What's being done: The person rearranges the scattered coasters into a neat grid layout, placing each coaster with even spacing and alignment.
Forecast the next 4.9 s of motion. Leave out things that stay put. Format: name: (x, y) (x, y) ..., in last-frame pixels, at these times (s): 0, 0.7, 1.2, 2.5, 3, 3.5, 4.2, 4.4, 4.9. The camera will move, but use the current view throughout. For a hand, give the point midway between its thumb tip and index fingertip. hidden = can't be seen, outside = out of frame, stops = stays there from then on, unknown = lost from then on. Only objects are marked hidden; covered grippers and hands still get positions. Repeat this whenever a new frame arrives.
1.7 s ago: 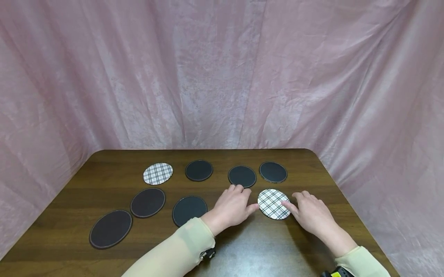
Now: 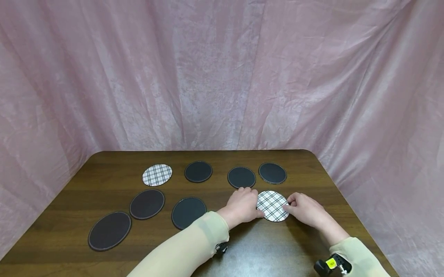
white plaid coaster: (273, 206) (269, 206) (255, 207) (240, 209) stops
left hand: (256, 207) (252, 206) (239, 206) (225, 210) (224, 212) (224, 212) (224, 206) (224, 198) (225, 185)
right hand: (283, 204) (280, 204) (265, 205) (251, 204) (250, 207) (251, 205) (250, 200) (251, 194) (251, 184)

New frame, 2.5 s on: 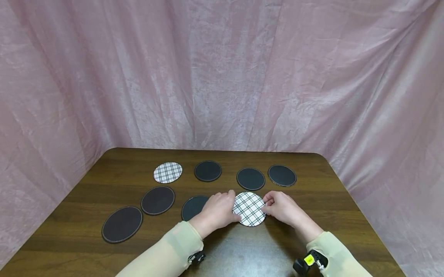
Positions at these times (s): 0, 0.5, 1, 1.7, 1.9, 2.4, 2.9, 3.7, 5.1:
left hand: (234, 210) (234, 212) (234, 212) (233, 206) (233, 197) (234, 185) (235, 181) (236, 180) (237, 178)
right hand: (260, 205) (260, 208) (260, 206) (259, 201) (260, 195) (260, 185) (259, 182) stops

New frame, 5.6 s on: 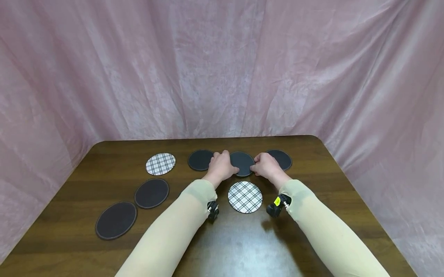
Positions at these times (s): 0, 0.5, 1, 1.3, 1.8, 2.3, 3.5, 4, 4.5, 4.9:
left hand: (231, 162) (227, 166) (227, 168) (226, 167) (227, 163) (237, 158) (259, 160) (261, 161) (264, 166) (264, 171)
right hand: (250, 166) (247, 168) (246, 169) (246, 164) (253, 158) (267, 155) (281, 157) (282, 161) (282, 167) (283, 168)

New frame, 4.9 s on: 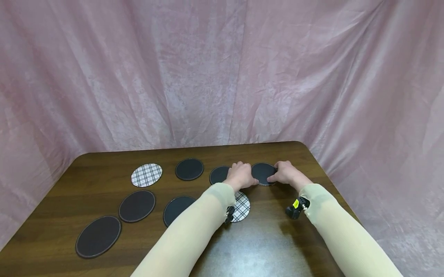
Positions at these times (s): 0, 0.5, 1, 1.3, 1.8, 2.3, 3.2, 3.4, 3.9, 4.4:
black round coaster: (263, 174) (265, 174) (263, 173) (262, 177) (264, 189) (266, 196) (267, 203) stops
left hand: (252, 177) (251, 176) (249, 173) (248, 177) (249, 190) (250, 198) (250, 199) (250, 199) (247, 194) (223, 176)
right hand: (270, 174) (270, 172) (267, 167) (267, 172) (269, 183) (270, 190) (271, 195) (270, 195) (267, 187) (243, 170)

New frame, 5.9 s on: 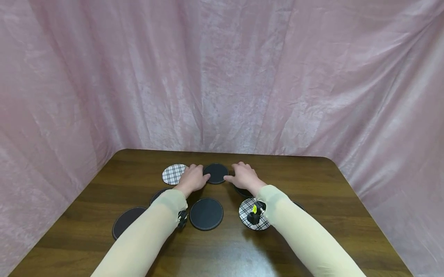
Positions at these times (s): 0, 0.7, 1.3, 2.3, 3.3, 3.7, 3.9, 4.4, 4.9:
black round coaster: (215, 174) (215, 174) (216, 174) (219, 169) (251, 172) (262, 176) (267, 177) (276, 183) (279, 185)
left hand: (204, 171) (206, 174) (205, 174) (207, 170) (239, 176) (249, 180) (253, 183) (261, 185) (264, 188)
right hand: (226, 171) (224, 172) (223, 174) (228, 167) (260, 170) (271, 174) (276, 176) (284, 181) (288, 183)

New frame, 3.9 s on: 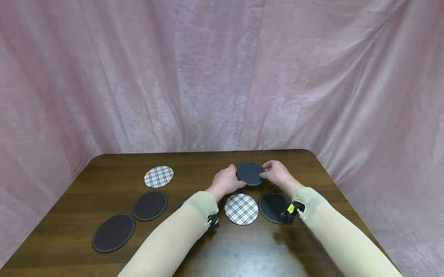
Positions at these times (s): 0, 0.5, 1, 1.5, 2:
black round coaster: (250, 173) (259, 178) (263, 180) stops
left hand: (238, 180) (246, 181) (248, 184) (250, 181) (231, 180)
right hand: (259, 171) (267, 175) (271, 177) (271, 177) (258, 178)

